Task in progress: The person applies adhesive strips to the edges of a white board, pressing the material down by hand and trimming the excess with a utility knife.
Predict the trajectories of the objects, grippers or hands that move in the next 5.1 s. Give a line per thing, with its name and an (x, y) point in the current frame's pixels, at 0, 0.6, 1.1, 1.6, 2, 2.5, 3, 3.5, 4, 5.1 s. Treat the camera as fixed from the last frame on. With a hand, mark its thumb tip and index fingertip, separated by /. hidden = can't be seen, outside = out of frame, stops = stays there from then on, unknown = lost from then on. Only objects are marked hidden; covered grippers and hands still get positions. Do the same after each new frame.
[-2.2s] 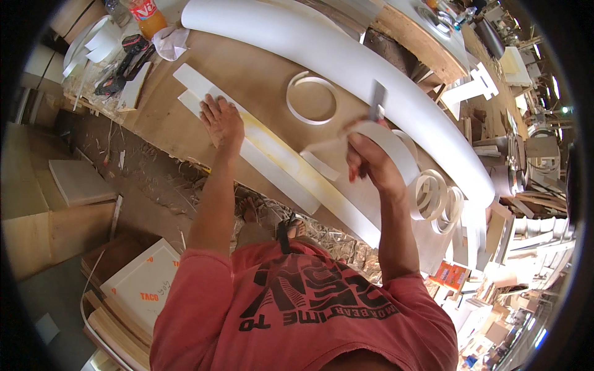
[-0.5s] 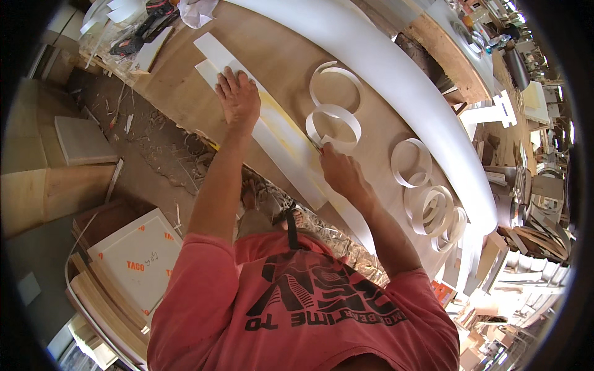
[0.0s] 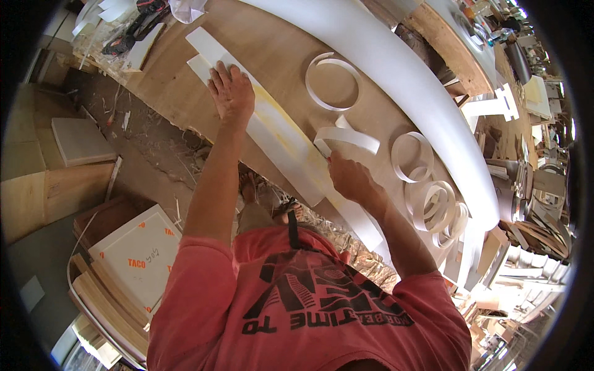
red utility knife: (330, 160) (358, 195) (322, 141) (320, 140) (313, 138) (340, 174) (375, 181) (330, 128) (337, 127) (441, 192)
wide white laminate sheet: (266, 146) (266, 146) (266, 146) (266, 146) (266, 146) (266, 146) (268, 134) (235, 124) (246, 132) hidden
curled white edging strip: (345, 139) (345, 139) (345, 139) (345, 139) (345, 139) (345, 139) (345, 139) (333, 152) (351, 153) (463, 224)
left hand: (244, 76)/(232, 67) (243, 73)/(231, 65) (248, 74)/(236, 65) (246, 74)/(233, 64) (246, 74)/(234, 65) (246, 74)/(234, 66) (244, 72)/(238, 65) (186, 67)/(186, 64) (235, 97)/(230, 87) (273, 109)/(257, 88)
right hand: (334, 167)/(337, 162) (355, 204)/(358, 195) (326, 148)/(331, 145) (326, 149)/(330, 145) (321, 145)/(323, 141) (347, 183)/(350, 179) (364, 191)/(374, 175) (320, 144)/(328, 134) (325, 144)/(331, 134) (428, 190)/(434, 184)

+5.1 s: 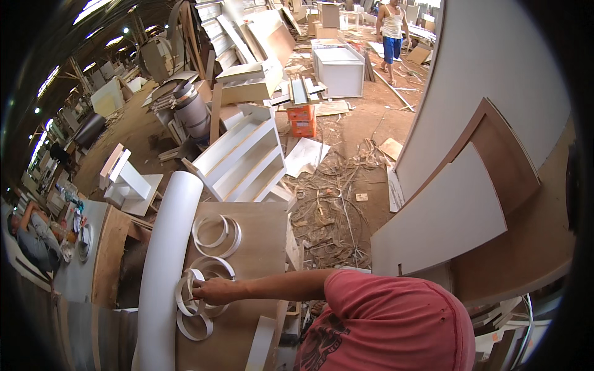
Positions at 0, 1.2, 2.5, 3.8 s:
red utility knife: (197, 284) (211, 268) (208, 277) (211, 285)
curled white edging strip: (190, 290) (208, 281) stops
left hand: outside (237, 370)/outside outside outside
right hand: (204, 300)/(196, 297) (216, 284)/(211, 276) (214, 292)/(209, 285) (219, 297)/(211, 292)

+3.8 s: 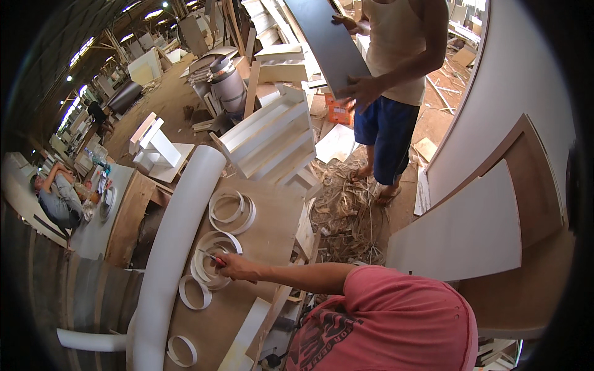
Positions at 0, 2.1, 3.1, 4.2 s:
red utility knife: (216, 260) (240, 264) (267, 297) (244, 330)
long white board with yellow glue stain: hidden hidden outside (226, 365)
left hand: (219, 351)/(207, 351) (209, 287)/(201, 278) (241, 359)/(231, 360) (272, 351)/(254, 348)
right hand: (221, 273)/(215, 267) (240, 275)/(235, 272) (270, 307)/(266, 304) (253, 333)/(236, 329)

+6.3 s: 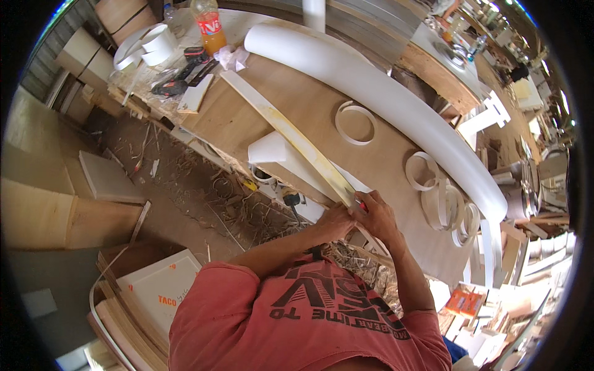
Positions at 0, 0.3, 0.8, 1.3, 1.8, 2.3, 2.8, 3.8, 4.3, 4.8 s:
red utility knife: (360, 203) (370, 195) (367, 194) (372, 193) (369, 224) (377, 229) (370, 226) stops
long white board with yellow glue stain: (302, 146) (317, 145) (296, 129) (311, 131) (308, 153) (308, 151) (298, 167) (296, 173) stops
wide white laminate sheet: (292, 162) (308, 169) (325, 181) (292, 159) (290, 167) (291, 168) (302, 154) (301, 159) stops
left hand: (351, 226)/(355, 219) (362, 215)/(360, 214) (326, 180)/(325, 166) (280, 151)/(275, 142) (278, 148)/(270, 133) (269, 147)/(260, 135) (258, 146)/(244, 127) (249, 145)/(239, 133) (250, 144)/(240, 134) (245, 146)/(238, 137)
right hand: (355, 212)/(359, 195) (361, 203)/(365, 187) (360, 203)/(363, 188) (362, 204)/(367, 187) (361, 231)/(368, 211) (368, 235)/(375, 215) (367, 235)/(370, 218) stops

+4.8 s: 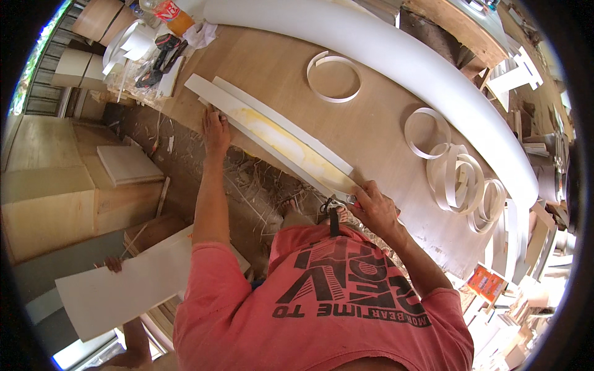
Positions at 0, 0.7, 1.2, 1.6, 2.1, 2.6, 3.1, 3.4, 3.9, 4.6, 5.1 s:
red utility knife: (354, 202) (356, 203) (355, 202) (357, 200) (338, 147) (231, 84) (248, 92) (260, 108) (322, 145) (373, 177) (266, 109)
wide white laminate sheet: (283, 124) (284, 124) (286, 124) (267, 150) stops
left hand: (225, 118)/(217, 110) (227, 116)/(218, 109) (225, 114)/(214, 104) (236, 106)/(223, 97) (245, 108)/(231, 100) (249, 112)/(233, 104) (250, 110)/(234, 102) (247, 110)/(233, 102) (242, 109)/(229, 101) (240, 107)/(227, 100) (251, 110)/(237, 103)
right hand: (352, 208)/(355, 190) (353, 208)/(356, 190) (353, 207)/(357, 190) (353, 206)/(357, 188) (325, 149)/(331, 139) (234, 88)/(234, 82) (237, 89)/(242, 89) (267, 109)/(273, 109) (322, 152)/(328, 149) (370, 182)/(374, 176) (270, 110)/(269, 100)

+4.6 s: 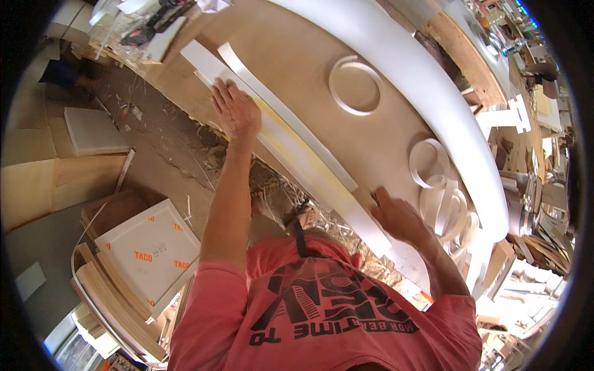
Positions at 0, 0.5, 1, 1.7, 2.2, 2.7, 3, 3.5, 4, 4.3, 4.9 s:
red utility knife: (376, 199) (269, 100) (285, 108) (329, 156) (383, 222) (289, 112) (279, 107) (335, 161) (377, 186) (299, 105) (374, 133)
curled white edging strip: (286, 113) (286, 113) (286, 113) (286, 113) (286, 113) (286, 113) (286, 113) (286, 113) (286, 113) (276, 81) (390, 98)
left hand: (241, 92)/(227, 80) (252, 98)/(237, 85) (252, 96)/(236, 83) (239, 93)/(225, 80) (239, 90)/(226, 79) (246, 94)/(231, 80) (246, 93)/(231, 80) (245, 92)/(230, 80) (243, 91)/(229, 79) (252, 93)/(239, 80) (259, 98)/(247, 83)
right hand: (372, 204)/(376, 198) (274, 102)/(273, 90) (288, 113)/(290, 108) (343, 176)/(342, 168) (385, 232)/(388, 224) (292, 119)/(294, 110) (285, 113)/(286, 106) (339, 170)/(340, 165) (371, 191)/(375, 186) (288, 91)/(291, 86) (359, 116)/(366, 102)

